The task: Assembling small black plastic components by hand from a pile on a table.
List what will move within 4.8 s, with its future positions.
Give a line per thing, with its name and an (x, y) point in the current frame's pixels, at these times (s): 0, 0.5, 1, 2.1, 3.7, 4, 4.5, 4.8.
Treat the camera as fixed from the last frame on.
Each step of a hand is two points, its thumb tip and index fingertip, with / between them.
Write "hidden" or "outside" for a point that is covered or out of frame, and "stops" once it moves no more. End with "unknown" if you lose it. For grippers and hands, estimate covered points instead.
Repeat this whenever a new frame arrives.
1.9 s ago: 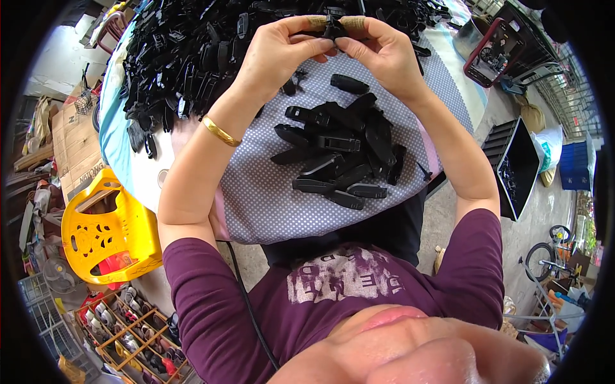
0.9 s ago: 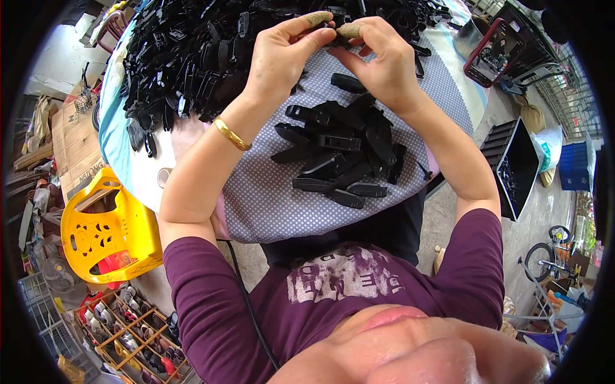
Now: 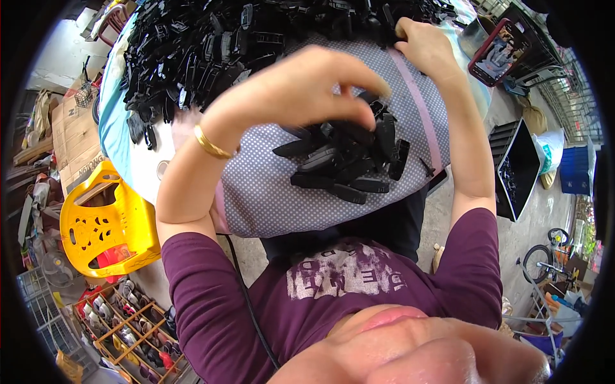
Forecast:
black plastic clip: (342, 95) (341, 140) stops
black plastic clip: hidden hidden hidden (335, 18) (358, 174) stops
black plastic clip: hidden hidden hidden hidden (303, 10) (330, 26) stops
left hand: (359, 110)/(375, 86) (293, 58)/(304, 41) (305, 35)/(307, 32) (328, 26)/(327, 8) (302, 18)/(300, 2) (321, 33)/(320, 14) (330, 36)/(329, 17) (324, 22)/(327, 10)
right hand: (396, 42)/(402, 36) (384, 18)/(382, 0) (359, 25)/(355, 13) (338, 39)/(341, 17) (357, 25)/(343, 13) (349, 27)/(334, 19) (347, 28)/(336, 23) (337, 32)/(338, 20)

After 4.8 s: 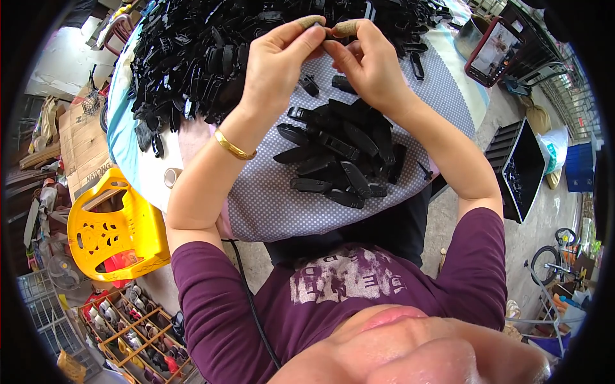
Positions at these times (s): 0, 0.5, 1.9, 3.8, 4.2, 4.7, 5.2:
black plastic clip: hidden hidden (295, 43) (337, 155) stops
black plastic clip: hidden hidden hidden (267, 50) (284, 35) (281, 35) (292, 40)
left hand: (320, 32)/(323, 20) (308, 34)/(317, 20) (282, 45)/(293, 32) (265, 60)/(260, 49) (285, 45)/(279, 28) (283, 43)/(279, 30) (282, 35)/(284, 22)
right hand: (333, 41)/(334, 29) (315, 69)/(316, 46) (308, 57)/(308, 38) (304, 71)/(288, 59) (303, 45)/(297, 24) (296, 49)/(292, 29) (292, 62)/(291, 46)

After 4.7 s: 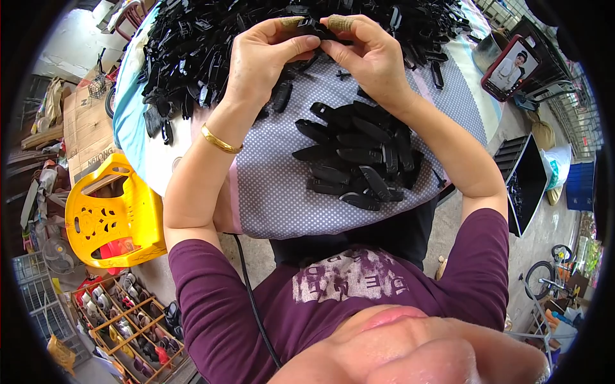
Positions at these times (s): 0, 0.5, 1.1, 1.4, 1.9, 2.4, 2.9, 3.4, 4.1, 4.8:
black plastic clip: (313, 30) (324, 36) (357, 94) (368, 119) (368, 119) (368, 119) (368, 119) (368, 119) hidden hidden
black plastic clip: hidden hidden hidden hidden (295, 37) (311, 34) (319, 33) (326, 37) (343, 82) (356, 124)
left hand: (312, 38)/(308, 24) (313, 30)/(316, 17) (358, 121)/(364, 97) (302, 55)/(297, 45) (287, 28)/(290, 14) (303, 41)/(299, 28) (307, 37)/(307, 21) (314, 32)/(315, 19) (362, 112)/(371, 85) (305, 54)/(298, 42)
right hand: (324, 46)/(322, 25) (319, 58)/(319, 42) (333, 45)/(330, 30) (339, 39)/(338, 21) (326, 54)/(323, 49) (328, 47)/(325, 36) (332, 45)/(326, 24) (321, 49)/(329, 28) (381, 17)/(384, 13) (339, 37)/(342, 18)

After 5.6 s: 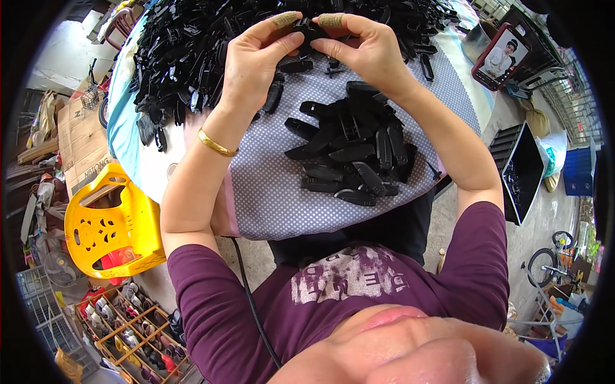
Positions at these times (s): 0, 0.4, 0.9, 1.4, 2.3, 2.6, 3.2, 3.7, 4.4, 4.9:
black plastic clip: (307, 31) (311, 38) (326, 51) (345, 153) stops
black plastic clip: hidden hidden hidden (301, 65) (302, 43) (309, 37) (309, 31) (312, 43) (361, 137) (361, 137)
left hand: (299, 36)/(297, 15) (297, 32)/(303, 13) (320, 65)/(330, 34) (302, 70)/(293, 63) (312, 59)/(301, 30) (301, 38)/(303, 29) (302, 32)/(305, 20) (304, 36)/(312, 24) (340, 56)/(333, 41) (303, 35)/(303, 22)
right hand: (315, 47)/(313, 23) (307, 59)/(308, 40) (324, 54)/(309, 39) (308, 48)/(303, 39) (313, 43)/(307, 33) (317, 37)/(311, 29) (306, 45)/(313, 28) (314, 62)/(311, 41) (376, 14)/(369, 5) (330, 30)/(319, 22)

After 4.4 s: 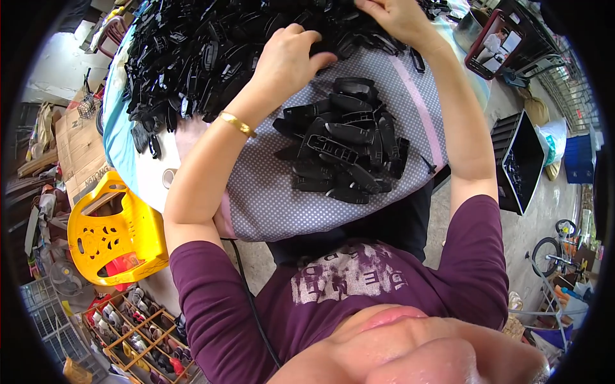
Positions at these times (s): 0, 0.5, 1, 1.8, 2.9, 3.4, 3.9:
black plastic clip: hidden (297, 29) (291, 27) (293, 19) (311, 137) stops
black plastic clip: hidden hidden hidden hidden hidden (304, 62) (296, 38)
left hand: (326, 53)/(318, 38) (286, 35)/(286, 22) (268, 20)/(288, 24) (276, 21)/(284, 8) (303, 62)/(311, 49) (297, 58)/(302, 49) (281, 24)/(292, 28)
right hand: (359, 8)/outside (312, 28)/(300, 20) (310, 32)/(292, 23) (300, 35)/(298, 20) (333, 44)/(332, 30) (317, 29)/(316, 20) (312, 35)/(301, 27)

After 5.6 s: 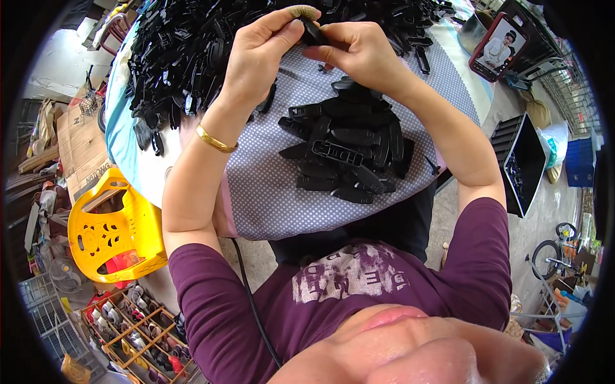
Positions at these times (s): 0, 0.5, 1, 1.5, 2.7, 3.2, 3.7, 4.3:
black plastic clip: (312, 32) (311, 104) (309, 169) stops
black plastic clip: hidden hidden (331, 37) (324, 20) (321, 47) (350, 147) stops
black plastic clip: hidden hidden hidden hidden hidden (355, 31) (318, 22) (313, 26)
left hand: (290, 25)/(305, 10) (363, 126)/(378, 99) (316, 44)/(317, 23) (318, 29)/(316, 13) (319, 29)/(329, 11) (350, 42)/(344, 27) (303, 25)/(305, 13) (292, 28)/(297, 15)
right hand: (307, 57)/(308, 41) (369, 52)/(349, 39) (353, 51)/(341, 39) (334, 14)/(324, 12) (342, 20)/(337, 19) (366, 51)/(373, 40) (329, 26)/(320, 16) (326, 22)/(312, 18)

